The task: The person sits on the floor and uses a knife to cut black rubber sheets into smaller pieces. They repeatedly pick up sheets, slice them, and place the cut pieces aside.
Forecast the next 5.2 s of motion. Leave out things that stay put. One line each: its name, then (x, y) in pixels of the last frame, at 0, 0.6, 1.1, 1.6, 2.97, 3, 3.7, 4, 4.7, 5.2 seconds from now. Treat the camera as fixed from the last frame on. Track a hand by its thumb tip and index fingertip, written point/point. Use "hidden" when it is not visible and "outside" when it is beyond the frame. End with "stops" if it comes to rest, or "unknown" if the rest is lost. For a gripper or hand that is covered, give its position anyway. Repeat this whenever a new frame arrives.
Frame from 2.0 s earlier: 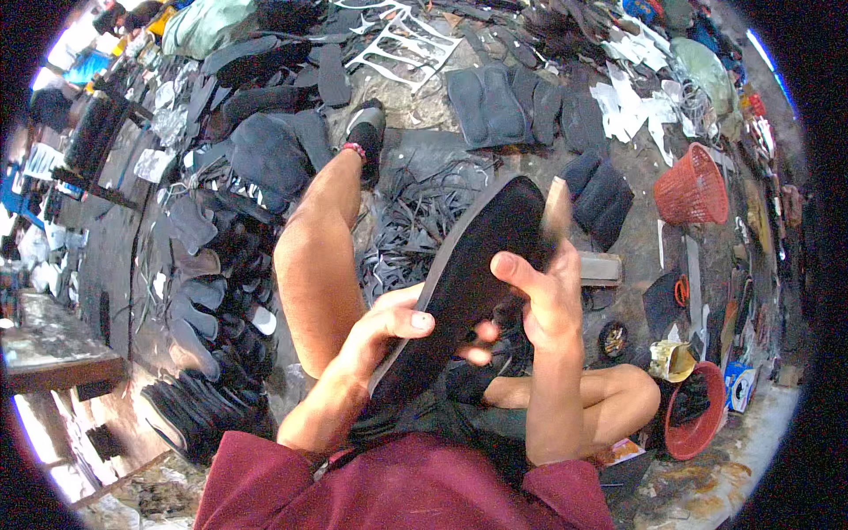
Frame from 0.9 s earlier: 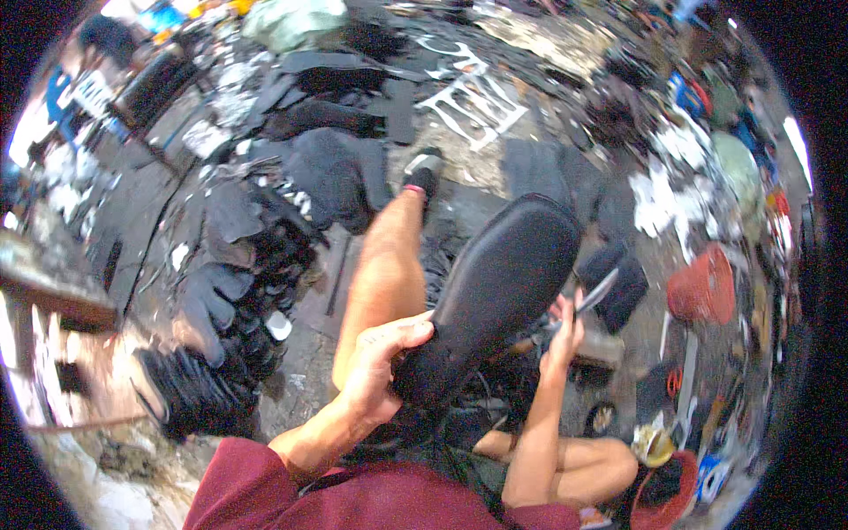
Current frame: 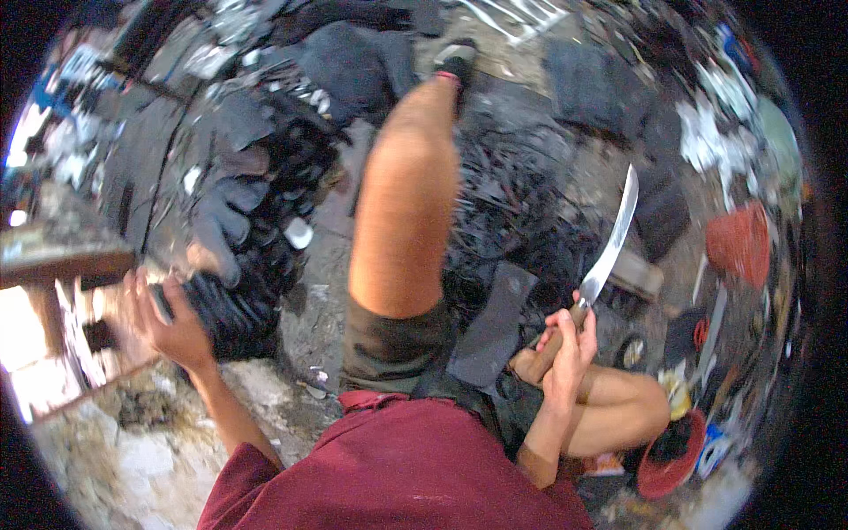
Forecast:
long curved knife: (599, 272) (568, 325) (492, 351) (437, 172) (555, 137) (566, 144) (483, 235) (542, 206) (487, 343) (458, 229)
black rubber sole with logo: (492, 325) (464, 287) (440, 257) (444, 312) (418, 169) (458, 147) (459, 191) (477, 221) (417, 322) (423, 317)
left hand: (164, 279)/(140, 267) (488, 275)/(476, 245) (452, 219)/(454, 198) (443, 257)/(450, 246) (487, 267)/(491, 229) (517, 271)/(499, 205) (481, 265)/(482, 234) (490, 288)/(492, 252) (446, 226)/(447, 238) (468, 245)/(462, 246)
right hand: (565, 309)/(577, 291) (559, 377)/(568, 350) (533, 410)/(535, 391) (490, 298)/(507, 254) (617, 299)/(597, 266) (615, 312)/(605, 269) (517, 323)/(558, 282) (542, 213)/(573, 185) (507, 399)/(512, 383) (514, 320)/(517, 291)

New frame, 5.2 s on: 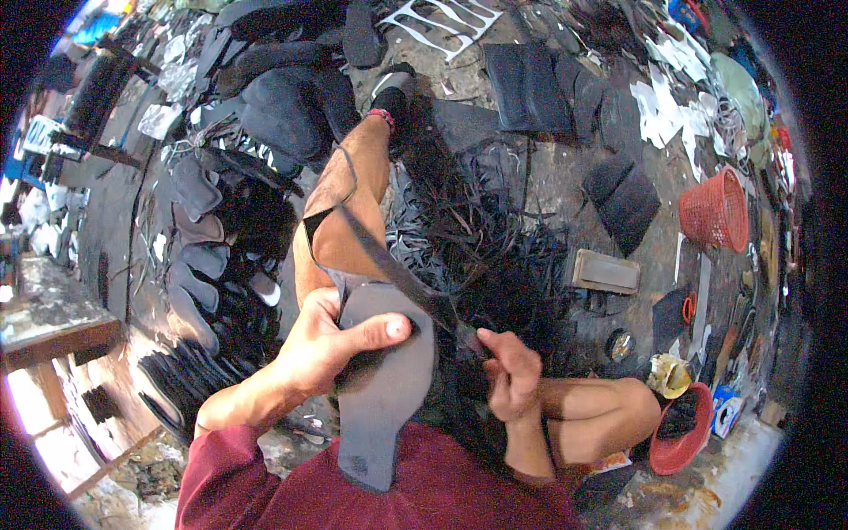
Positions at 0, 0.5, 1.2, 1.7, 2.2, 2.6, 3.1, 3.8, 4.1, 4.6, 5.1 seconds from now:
long curved knife: (408, 282) (338, 324) (501, 319) (442, 277) (578, 248) (612, 237) (605, 259) (601, 271) (594, 316) (633, 302) (596, 284)
black rubber sole with logo: (383, 378) (390, 385) (439, 267) (409, 284) (449, 359) (395, 274) (160, 372) hidden hidden hidden hidden
black rubber sheet with two soles: (620, 203) (620, 203) (620, 203) (620, 203) (620, 203) (620, 203) (620, 203) (620, 203) (620, 203) (627, 188) (505, 193)
left hand: (403, 318)/(405, 310) (432, 359)/(428, 347) (457, 260)/(468, 247) (446, 326)/(430, 289) (462, 350)/(468, 353) (384, 364)/(349, 316) (165, 378)/(155, 383) (105, 230)/(90, 219) (514, 96)/(524, 78) (619, 196)/(613, 187) (508, 203)/(491, 163)
right hand: (478, 360)/(476, 333) (466, 320)/(425, 285) (528, 405)/(567, 364) (490, 344)/(529, 286) (536, 312)/(533, 273) (545, 307)/(543, 274) unknown

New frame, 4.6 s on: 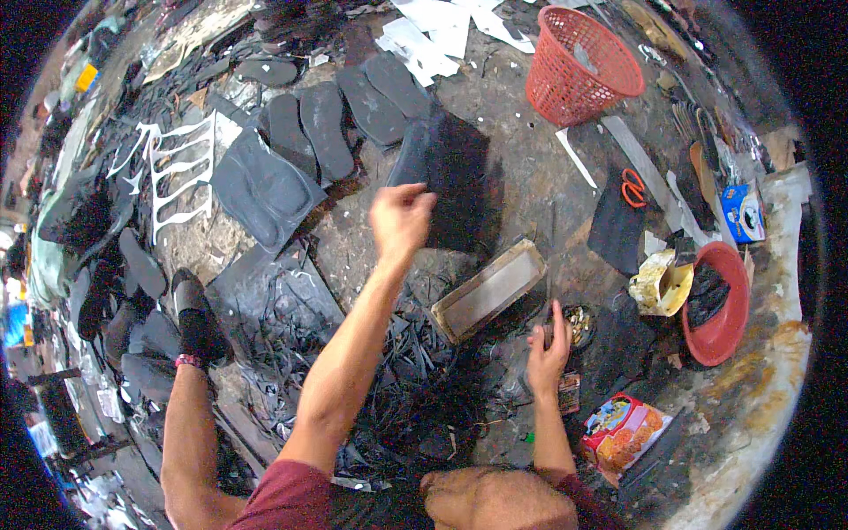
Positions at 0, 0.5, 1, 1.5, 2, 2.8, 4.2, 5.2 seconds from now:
long curved knife: (551, 278) (493, 298) (689, 479) (399, 496) (300, 458) (225, 499) (253, 424) (354, 512)
black rubber sheet with two soles: (435, 179) (324, 311) (287, 324) (240, 506) (271, 514) outside hidden hidden
black rubber sole: hidden hidden hidden hidden hidden hidden outside (230, 514)
left hand: (432, 198)/(421, 191) (337, 312)/(290, 297) (270, 351)/(273, 335) (224, 521)/(217, 492) outside/(236, 499) outside/(248, 518) outside (247, 521)/(260, 513)
right hand: (538, 325)/(555, 301) (510, 354)/(516, 326) (648, 508)/(680, 470) outside/(465, 509) (410, 503)/(402, 493) (379, 527)/(366, 507) (369, 529)/(339, 505) outside/(400, 521)

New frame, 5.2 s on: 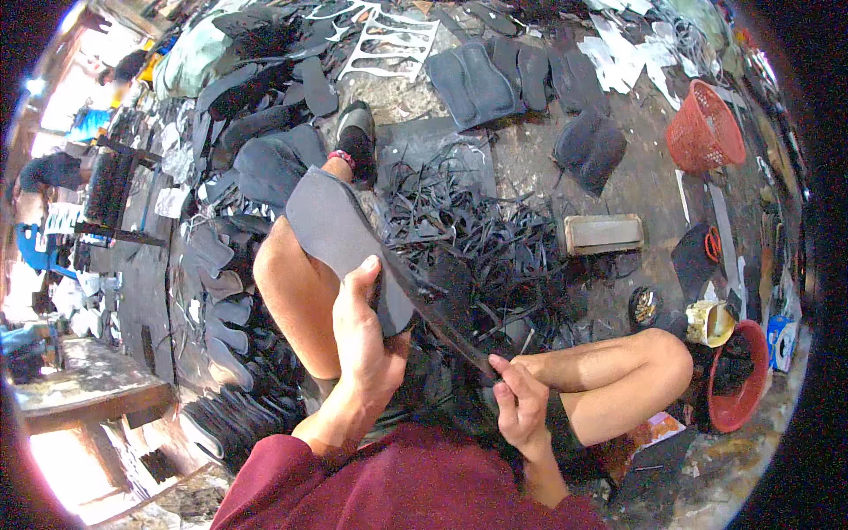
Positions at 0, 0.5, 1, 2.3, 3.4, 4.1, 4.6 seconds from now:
long curved knife: (448, 334) (343, 239) (317, 174) (306, 317) (419, 300) (573, 175) (521, 278)
black rubber sole: (348, 249) (348, 264) (354, 273) (343, 355) (348, 267) (450, 264) (168, 386)
left hand: (366, 262)/(381, 266) (371, 301)/(379, 291) (394, 328)/(388, 301) (354, 331)/(366, 318) (376, 302)/(375, 285) (375, 283)/(338, 234) (195, 398)/(177, 395)
right hand: (495, 383)/(491, 358) (419, 307)/(413, 274) (389, 235)/(376, 200) (425, 300)/(378, 275) (487, 355)/(484, 312) (484, 230)/(506, 203) (483, 310)/(497, 288)

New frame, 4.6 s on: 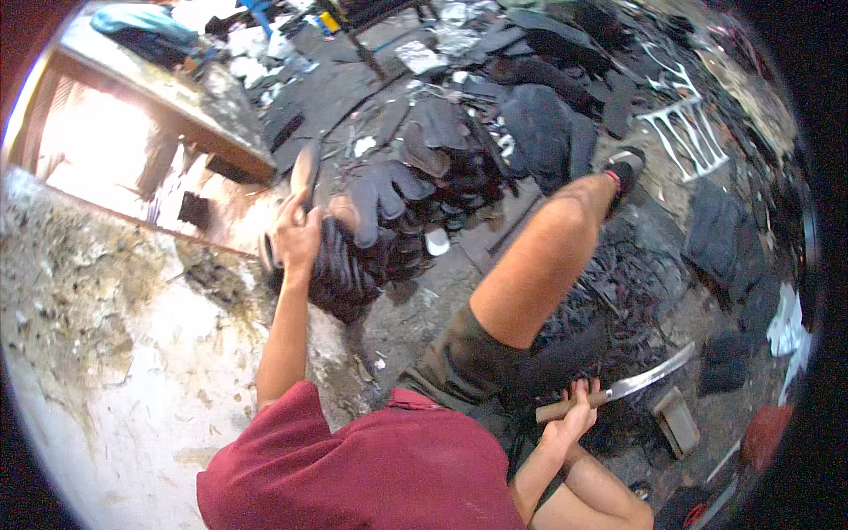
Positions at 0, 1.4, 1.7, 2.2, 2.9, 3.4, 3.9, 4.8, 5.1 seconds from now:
long curved knife: (620, 388) (565, 410) (568, 394) (623, 256) (555, 339) (542, 293) (703, 329) (574, 331) (605, 255)
black rubber sole with white marking: (563, 360) (555, 299) (555, 300) (554, 313) (479, 362) (469, 390) (601, 275) (541, 275) (553, 284)
left hand: (316, 214)/(303, 196) (584, 295)/(578, 285) (587, 292)/(580, 281) (576, 318)/(574, 293) (556, 308)/(557, 303) (546, 362)/(551, 346) (644, 290)/(638, 277) (570, 330)/(569, 316) (584, 345)/(584, 324)
right hand: (580, 382)/(598, 377) (555, 481)/(565, 464) (560, 449)/(572, 430) (607, 308)/(631, 281) (568, 413)/(583, 386) (610, 340)/(600, 311) (637, 418)/(657, 385) (573, 425)/(590, 401) (587, 345)/(607, 330)

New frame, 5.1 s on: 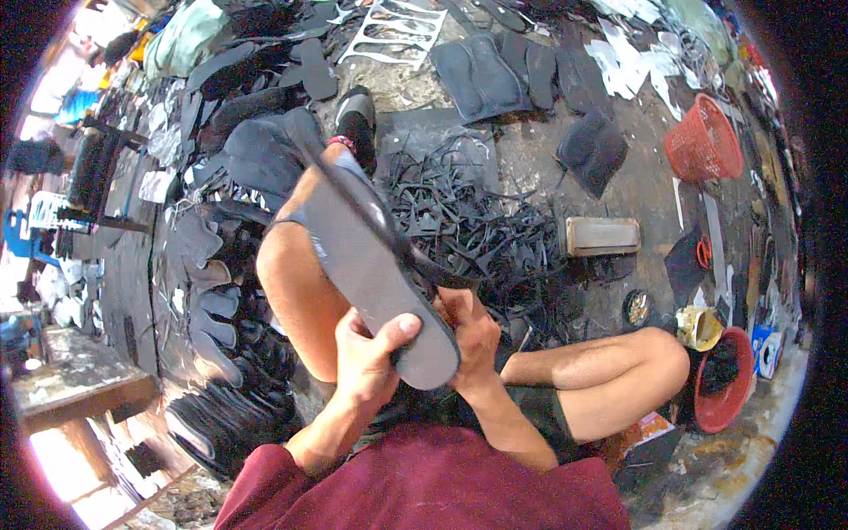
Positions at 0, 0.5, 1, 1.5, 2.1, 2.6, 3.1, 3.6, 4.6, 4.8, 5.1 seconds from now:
long curved knife: (374, 221) (443, 284) (342, 251) (402, 358) (491, 305) (501, 338) (459, 298) (630, 216) (696, 268) (766, 280) (655, 171)
black rubber sole with white marking: (374, 272) (386, 286) (380, 348) (391, 412) (410, 383) (402, 270) (370, 293) (494, 278) hidden hidden hidden
left hand: (419, 324)/(409, 298) (412, 347)/(411, 313) (369, 349)/(366, 305) (395, 376)/(395, 354) (400, 373)/(435, 341) (415, 293)/(417, 271) (411, 342)/(401, 310) (401, 337)/(369, 288) (181, 410)/(173, 424) (141, 306)/(126, 303) (371, 71)/(368, 54)
right hand: (437, 303)/(439, 275) (488, 347)/(484, 317) (439, 327)/(427, 288) (526, 385)/(509, 360) (549, 364)/(526, 331) (539, 390)/(566, 340) (484, 302)/(510, 241) (554, 252)/(555, 237) (691, 302)/(681, 259) (784, 265)/(784, 234) (643, 156)/(641, 149)

